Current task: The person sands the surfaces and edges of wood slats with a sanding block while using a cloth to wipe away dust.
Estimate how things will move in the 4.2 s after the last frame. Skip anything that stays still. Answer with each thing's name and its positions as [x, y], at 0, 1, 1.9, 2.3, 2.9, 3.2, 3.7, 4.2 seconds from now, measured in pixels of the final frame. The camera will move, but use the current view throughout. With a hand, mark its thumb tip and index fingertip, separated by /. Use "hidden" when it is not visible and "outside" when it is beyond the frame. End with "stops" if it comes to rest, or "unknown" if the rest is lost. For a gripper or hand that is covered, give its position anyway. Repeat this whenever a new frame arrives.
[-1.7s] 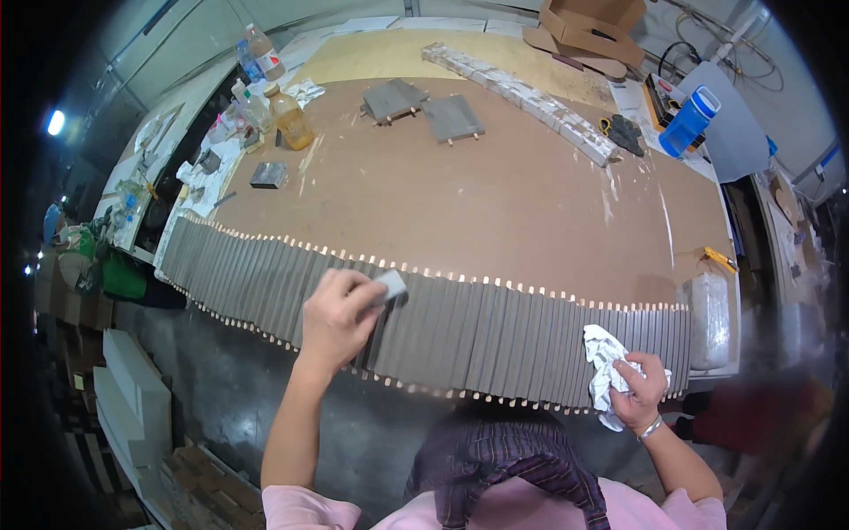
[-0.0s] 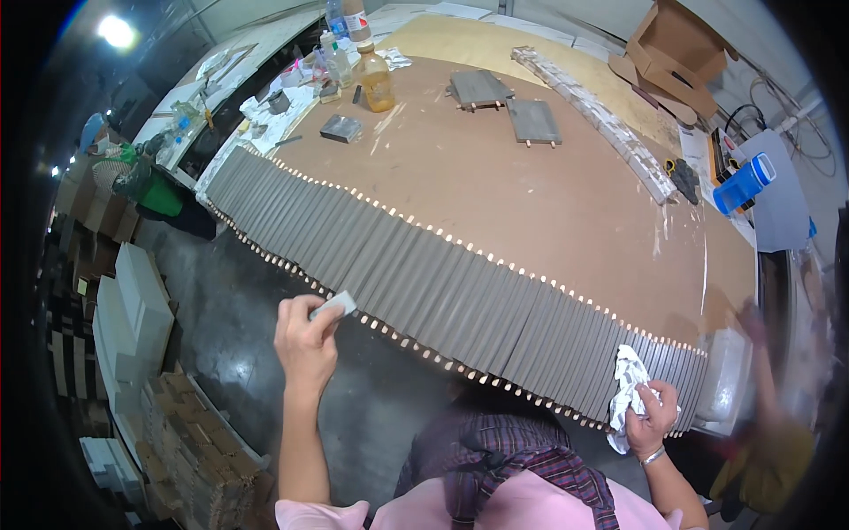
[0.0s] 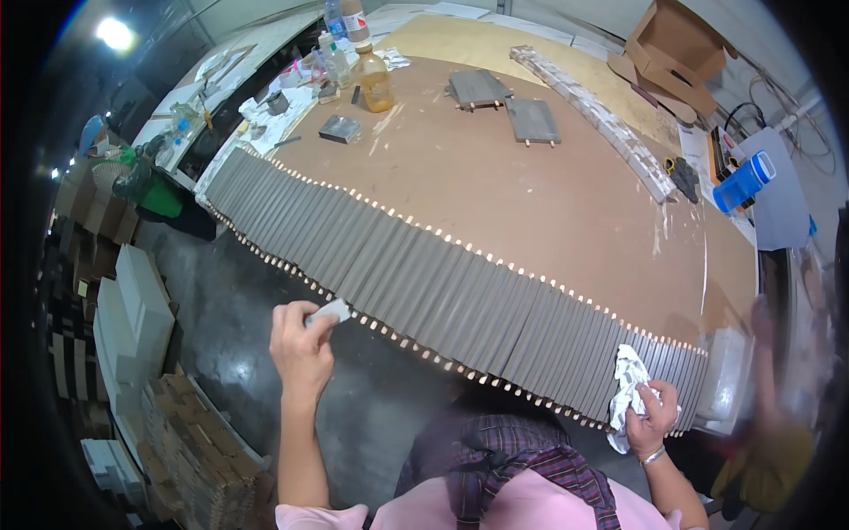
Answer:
grey sanding block: [329, 314] [288, 337] [274, 316] [228, 295] [245, 241] [269, 197] [319, 195] [320, 180]
white cloth: [626, 391] [627, 391] [464, 298] [373, 231] [431, 226] [467, 261] stops
left hand: [327, 326]/[334, 312] [277, 348]/[283, 334] [258, 325]/[269, 314] [214, 301]/[223, 291] [241, 254]/[236, 238] [268, 209]/[263, 187] [307, 202]/[311, 185] [315, 196]/[318, 178]
right hand: [632, 410]/[640, 388] [630, 411]/[639, 388] [473, 292]/[473, 269] [370, 231]/[367, 222] [436, 219]/[427, 200] [475, 273]/[468, 250] stops

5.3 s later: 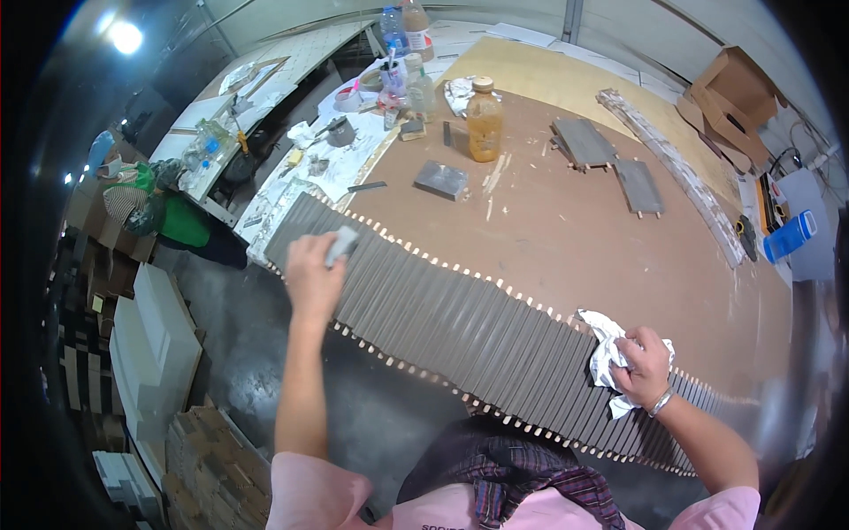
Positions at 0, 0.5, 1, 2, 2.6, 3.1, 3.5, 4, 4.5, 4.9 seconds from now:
grey sanding block: [341, 245] [350, 307] [311, 304] [359, 279] [374, 339] [378, 331] [371, 389] [415, 423] [423, 430] [460, 353]
left hand: [349, 259]/[346, 240] [343, 325]/[343, 303] [316, 319]/[309, 298] [356, 292]/[352, 271] [364, 351]/[372, 325] [361, 347]/[372, 325] [365, 404]/[367, 381] [415, 438]/[407, 416] [430, 442]/[420, 422] [455, 367]/[452, 340]
right hand: [619, 365]/[622, 345] [620, 365]/[623, 343] [620, 362]/[624, 345] [618, 364]/[622, 344] [617, 361]/[620, 345] [615, 359]/[619, 343] [610, 358]/[615, 346] [598, 359]/[606, 350] stops

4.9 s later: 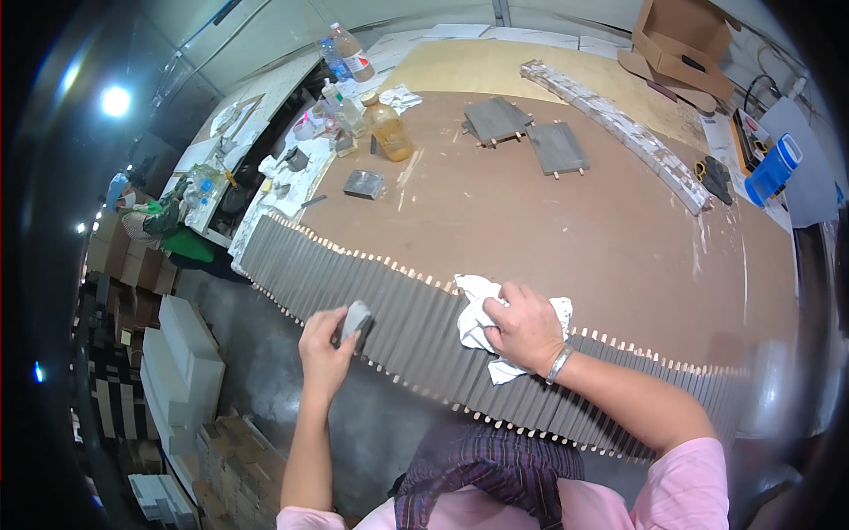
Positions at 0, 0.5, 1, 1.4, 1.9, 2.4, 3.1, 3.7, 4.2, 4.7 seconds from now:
grey sanding block: [356, 322] [398, 284] [384, 256] [416, 310] [441, 342] [505, 315] [515, 326] [507, 326] [513, 328] [514, 327]
white cloth: [488, 319] [492, 322] [488, 323] [465, 373] [452, 399] [376, 346] [364, 314] [368, 295] [333, 353] [329, 369]
left hand: [354, 335]/[346, 312] [385, 290]/[391, 268] [383, 268]/[382, 240] [400, 326]/[427, 288] [429, 360]/[448, 316] [349, 336]/[351, 295] [360, 297]/[376, 285] [361, 310]/[381, 286] [319, 347]/[341, 338] [316, 363]/[339, 347]
right hand: [490, 324]/[495, 314] [500, 329]/[501, 315] [497, 327]/[498, 313] [458, 311]/[444, 324] [453, 336]/[431, 348] [508, 321]/[496, 298] [517, 331]/[514, 311] [505, 334]/[504, 314] [512, 336]/[509, 312] [516, 335]/[510, 309]

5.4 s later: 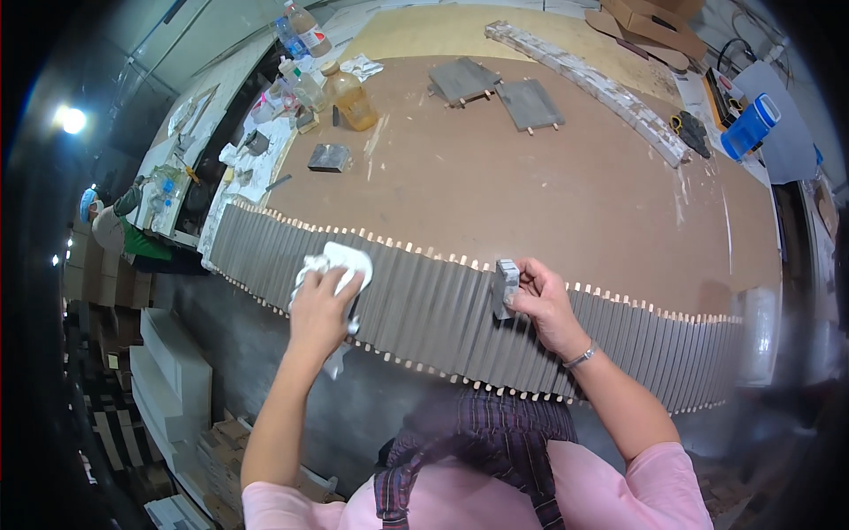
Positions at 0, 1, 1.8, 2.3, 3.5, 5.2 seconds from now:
grey sanding block: [505, 289] [509, 287] [500, 287] [501, 288] [538, 281] [309, 205]
white cloth: [337, 285] [375, 326] [424, 295] [420, 310] [234, 279] [264, 255]
left hand: [333, 307]/[357, 282] [347, 347]/[366, 341] [424, 314]/[447, 289] [408, 338]/[427, 315] [225, 289]/[230, 268] [250, 240]/[249, 228]
right hand: [509, 296]/[504, 276] [507, 293]/[502, 272] [504, 294]/[499, 273] [503, 296]/[497, 274] [541, 284]/[534, 264] [313, 233]/[307, 220]

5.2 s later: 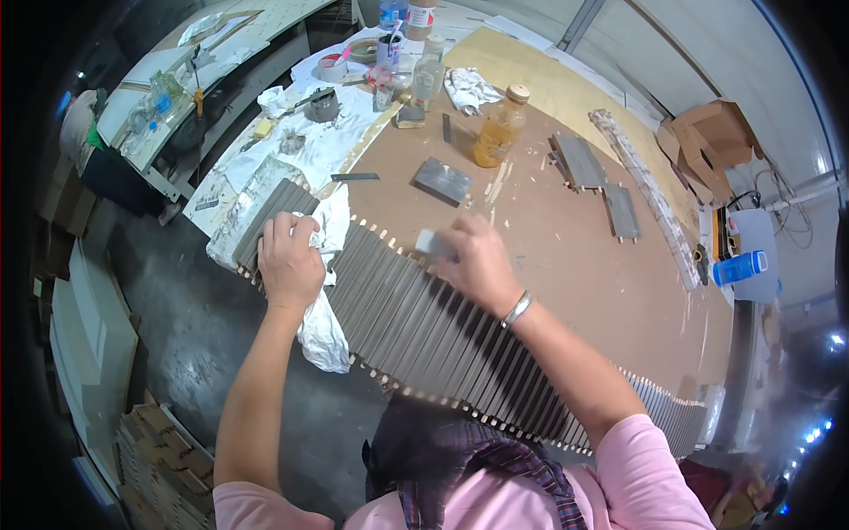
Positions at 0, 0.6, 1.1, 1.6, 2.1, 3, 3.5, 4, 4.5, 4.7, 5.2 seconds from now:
grey sanding block: [436, 245] [356, 301] [399, 219] [365, 264] [334, 296] [346, 192] [305, 176] [298, 170] [319, 227] [391, 221] [324, 305]
white cloth: [325, 278] [326, 282] [328, 282] [325, 289] [262, 294] [320, 476] [336, 489] [348, 488] [295, 398] [382, 318] [374, 294]
left hand: [304, 247]/[312, 233] [305, 246]/[312, 232] [305, 248]/[311, 233] [305, 248]/[313, 234] [210, 267]/[211, 244] [291, 472]/[287, 464] [320, 486]/[312, 481] [327, 491]/[324, 484] [284, 412]/[277, 395] [372, 313]/[355, 265] [312, 317]/[313, 284]
right hand: [431, 281]/[429, 263] [392, 293]/[377, 285] [407, 234]/[395, 221] [392, 258]/[378, 244] [359, 291]/[343, 278] [360, 195]/[346, 187] [319, 186]/[308, 180] [302, 184]/[293, 179] [326, 237]/[312, 205] [400, 249]/[388, 196] [377, 370]/[342, 298]

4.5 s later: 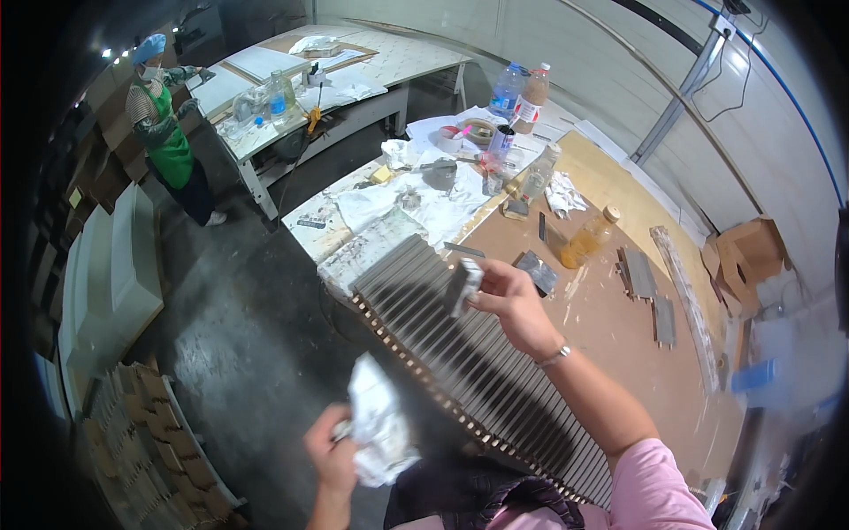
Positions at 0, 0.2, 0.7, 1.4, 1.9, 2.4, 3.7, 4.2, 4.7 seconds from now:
grey sanding block: [462, 288] [542, 301] [450, 351] [346, 282] [394, 247] [410, 228] [390, 222] [432, 271] [455, 272]
white cloth: [378, 424] [505, 371] [495, 352] [562, 364] [550, 370] stops
left hand: [363, 434]/[361, 417] [498, 366]/[494, 326] [438, 358]/[444, 332] [344, 291]/[353, 269] [382, 260]/[393, 240] [398, 238]/[411, 219] [386, 238]/[393, 216] [425, 289]/[437, 269] [446, 283]/[456, 262]
right hand: [467, 297]/[458, 268] [547, 323]/[540, 282] [478, 413]/[473, 349] [581, 389]/[580, 378] [552, 414]/[543, 391] [550, 414]/[542, 390] [552, 412]/[543, 388] [549, 409]/[542, 387] [549, 405]/[543, 386]

